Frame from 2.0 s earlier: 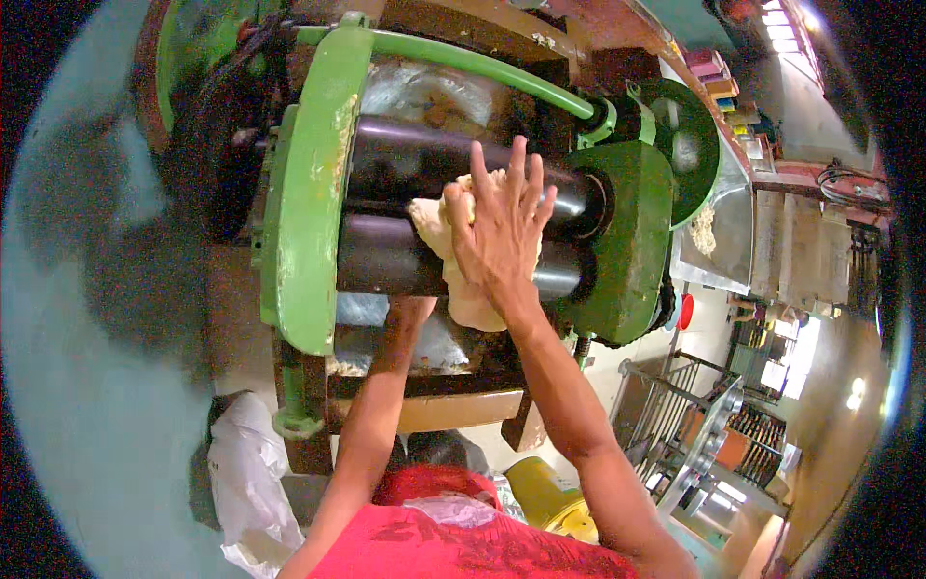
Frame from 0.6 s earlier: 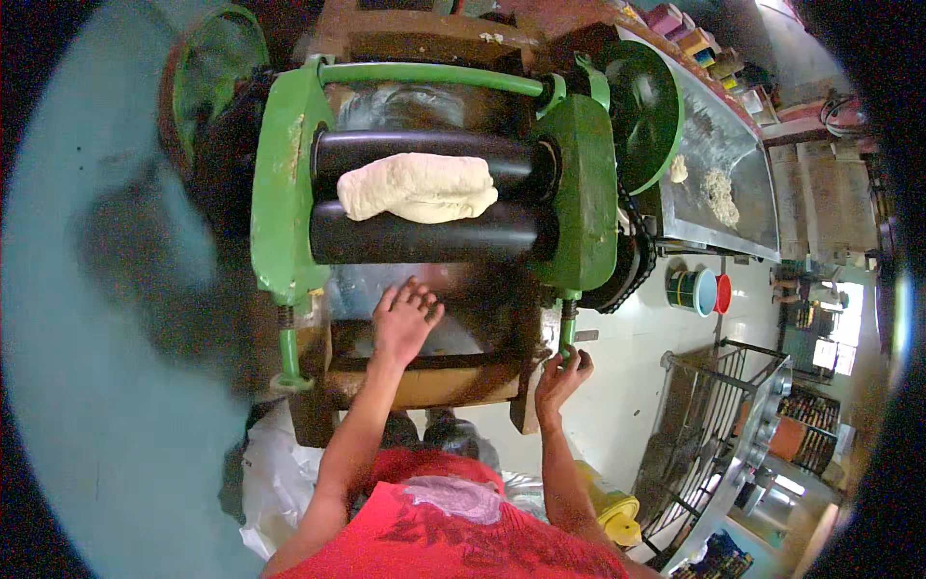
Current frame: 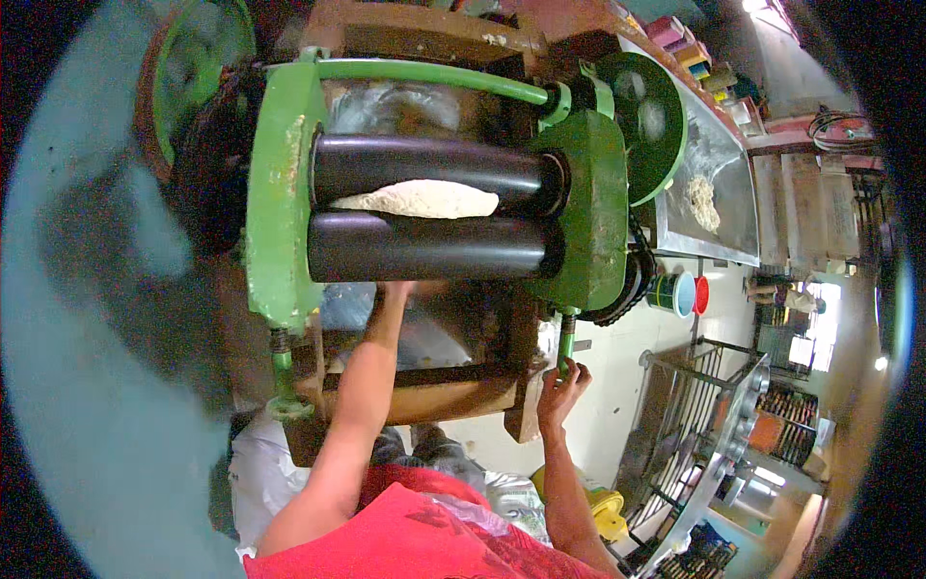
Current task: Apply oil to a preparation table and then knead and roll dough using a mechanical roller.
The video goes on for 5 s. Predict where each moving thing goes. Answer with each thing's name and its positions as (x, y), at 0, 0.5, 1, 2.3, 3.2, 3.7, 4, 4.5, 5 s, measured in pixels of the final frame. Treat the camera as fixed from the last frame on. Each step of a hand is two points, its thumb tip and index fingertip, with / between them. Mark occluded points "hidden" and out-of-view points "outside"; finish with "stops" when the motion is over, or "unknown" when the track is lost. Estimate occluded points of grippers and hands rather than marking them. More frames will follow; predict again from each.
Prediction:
large piece of pale dough: (420, 200) (430, 268) (440, 195) (454, 250) (438, 290) (451, 231) (448, 211) (448, 211) (463, 296)
left hand: (379, 244)/(395, 229) (388, 272)/(436, 242) (391, 296)/(412, 285) (383, 300)/(411, 279) (410, 300)/(432, 283) (411, 259)/(450, 234) (389, 308)/(412, 298) (395, 243)/(414, 227) (470, 295)/(484, 263)

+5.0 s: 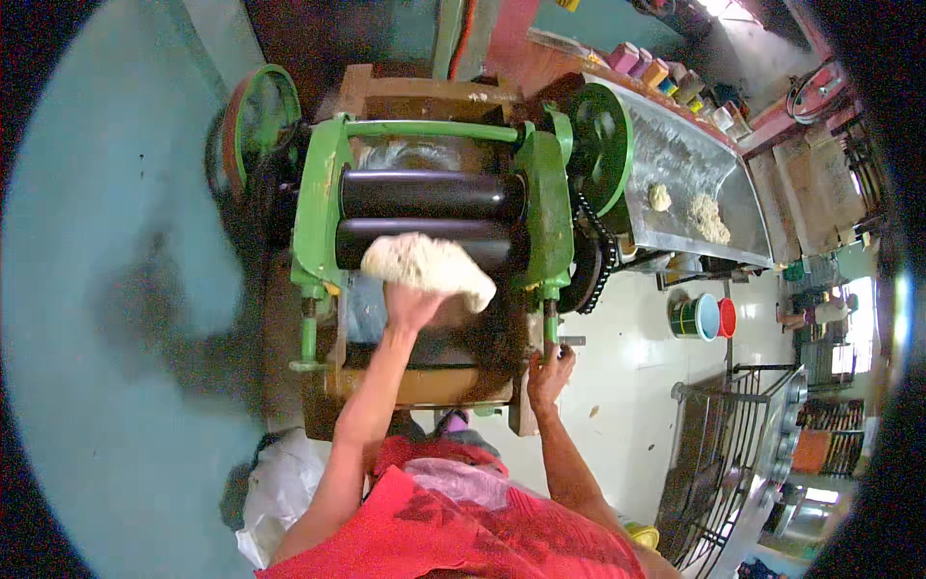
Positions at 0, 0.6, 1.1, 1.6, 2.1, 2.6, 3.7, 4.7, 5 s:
large piece of pale dough: (427, 268) (450, 227) (415, 283) (414, 235) (436, 233) (417, 285) (420, 246) (412, 218) (422, 220)
left hand: (428, 261)/(441, 243) (410, 279)/(424, 267) (400, 286)/(408, 269) (399, 241)/(426, 232) (385, 270)/(398, 256) (393, 287)/(412, 274) (391, 271)/(405, 258) (384, 225)/(409, 206) (388, 283)/(406, 271)

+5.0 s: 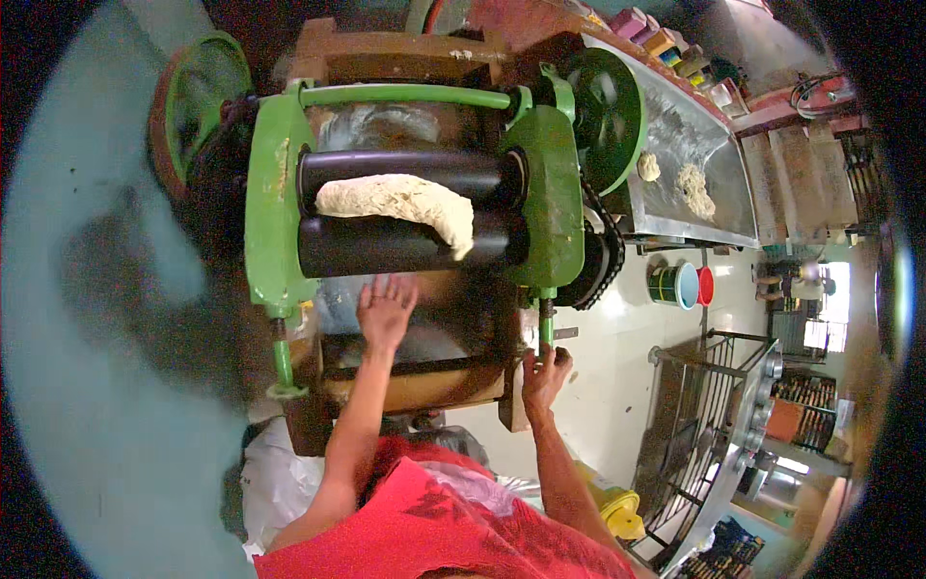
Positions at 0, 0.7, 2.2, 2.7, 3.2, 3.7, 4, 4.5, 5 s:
large piece of pale dough: (401, 203) (398, 310) (416, 306) (401, 219) (348, 222) (387, 311) (383, 357) (391, 351) (399, 238)
left hand: (365, 279)/(384, 262) (367, 304)/(395, 288) (391, 312)/(406, 293) (351, 263)/(384, 233) (348, 255)/(336, 242) (351, 315)/(372, 294) (348, 355)/(375, 334) (345, 327)/(380, 299) (348, 317)/(360, 300)
right hand: (534, 356)/(547, 346) (520, 357)/(545, 341) (458, 363)/(464, 355) (455, 361)/(464, 354) (440, 364)/(443, 354) (461, 347)/(460, 347) (710, 262)/(662, 168) (726, 268)/(693, 181) (461, 363)/(454, 364)

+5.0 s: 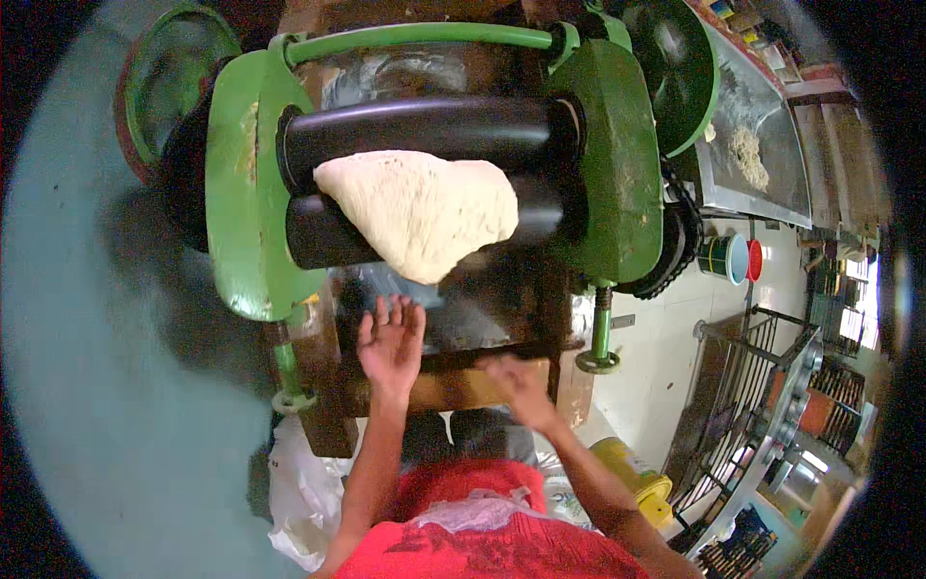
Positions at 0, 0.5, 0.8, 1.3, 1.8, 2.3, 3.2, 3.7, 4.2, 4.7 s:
large piece of pale dough: (420, 208) (429, 173) (424, 283) (430, 213) (403, 178) (416, 286) (419, 181) (401, 303) (447, 229) (442, 191)
left hand: (361, 309)/(375, 287) (384, 226)/(398, 204) (399, 272)/(426, 253) (378, 281)/(418, 257) (381, 213)/(396, 196) (388, 290)/(406, 267) (397, 248)/(404, 228) (379, 310)/(396, 285) (404, 278)/(445, 257) (376, 266)/(398, 239)
right hand: (498, 364)/(489, 362) (474, 370)/(487, 365) (485, 340)/(499, 322) (488, 319)/(495, 275) (348, 176)/(368, 109) (436, 332)/(448, 273) (443, 388)/(454, 339) (491, 325)/(503, 291) (573, 279)/(555, 247) (470, 353)/(465, 342)

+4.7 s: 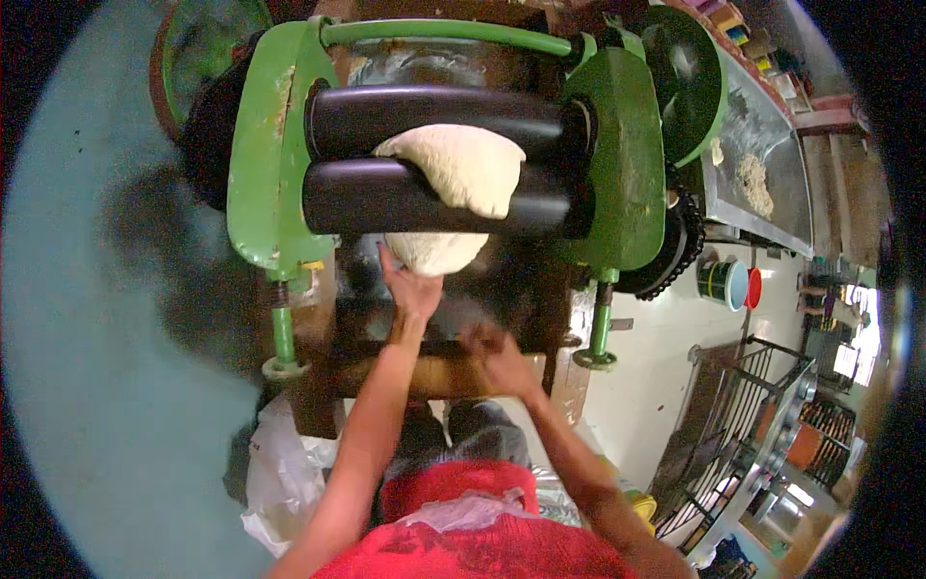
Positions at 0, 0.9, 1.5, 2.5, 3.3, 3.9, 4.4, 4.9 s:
large piece of pale dough: (454, 181) (402, 375) (430, 365) (468, 176) (444, 260) (457, 159) (427, 242) (471, 267)
green roller adjustment handwheel: (595, 359) (595, 359) (595, 359) (594, 335) (599, 347) (597, 353) (601, 352) (602, 364)
left hand: (383, 242)/(408, 220) (386, 409)/(377, 391) (300, 359)/(277, 350) (453, 222)/(445, 206) (386, 252)/(420, 225) (389, 220)/(410, 199) (383, 227)/(406, 203) (382, 236)/(434, 221)
right hand: (469, 339)/(464, 329) (419, 382)/(422, 343) (442, 415)/(450, 389) (560, 343)/(577, 325) (570, 352)/(585, 337) (563, 361)/(583, 341) (561, 355)/(580, 334) (514, 294)/(511, 269)

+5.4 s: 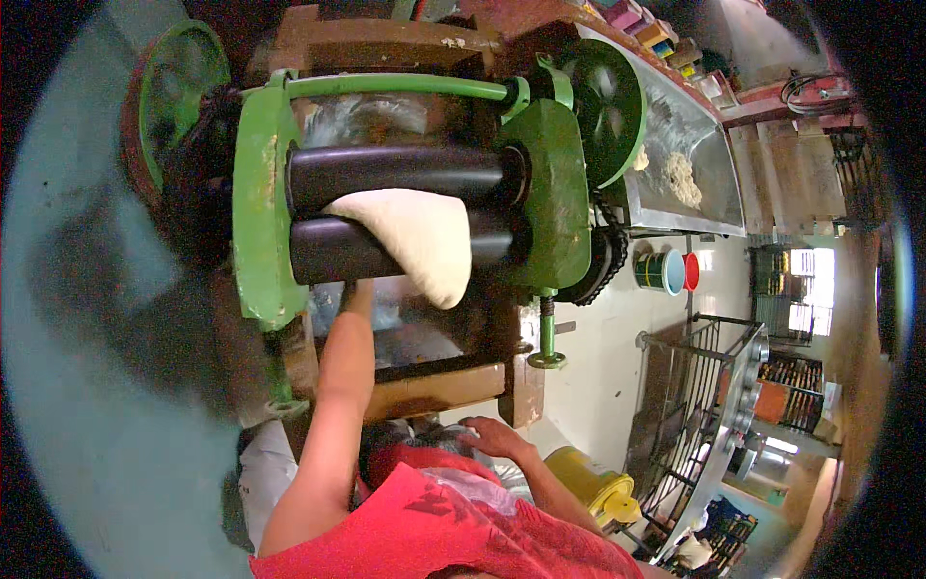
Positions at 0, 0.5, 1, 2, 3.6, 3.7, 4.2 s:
large piece of pale dough: (417, 236) (399, 316) (390, 402) (377, 168) (387, 226) (391, 226) (389, 284)
left hand: (359, 269)/(379, 250) (370, 384)/(378, 369) (325, 418)/(360, 401) (383, 302)/(386, 291) (368, 282)/(385, 263) (360, 278)/(380, 259) (349, 325)/(369, 306)
right hand: (459, 431)/(463, 414) (454, 263)/(433, 267) (405, 400)/(390, 384) (366, 197)/(359, 142) (426, 352)/(424, 334) (439, 355)/(436, 341) (415, 341)/(411, 328)

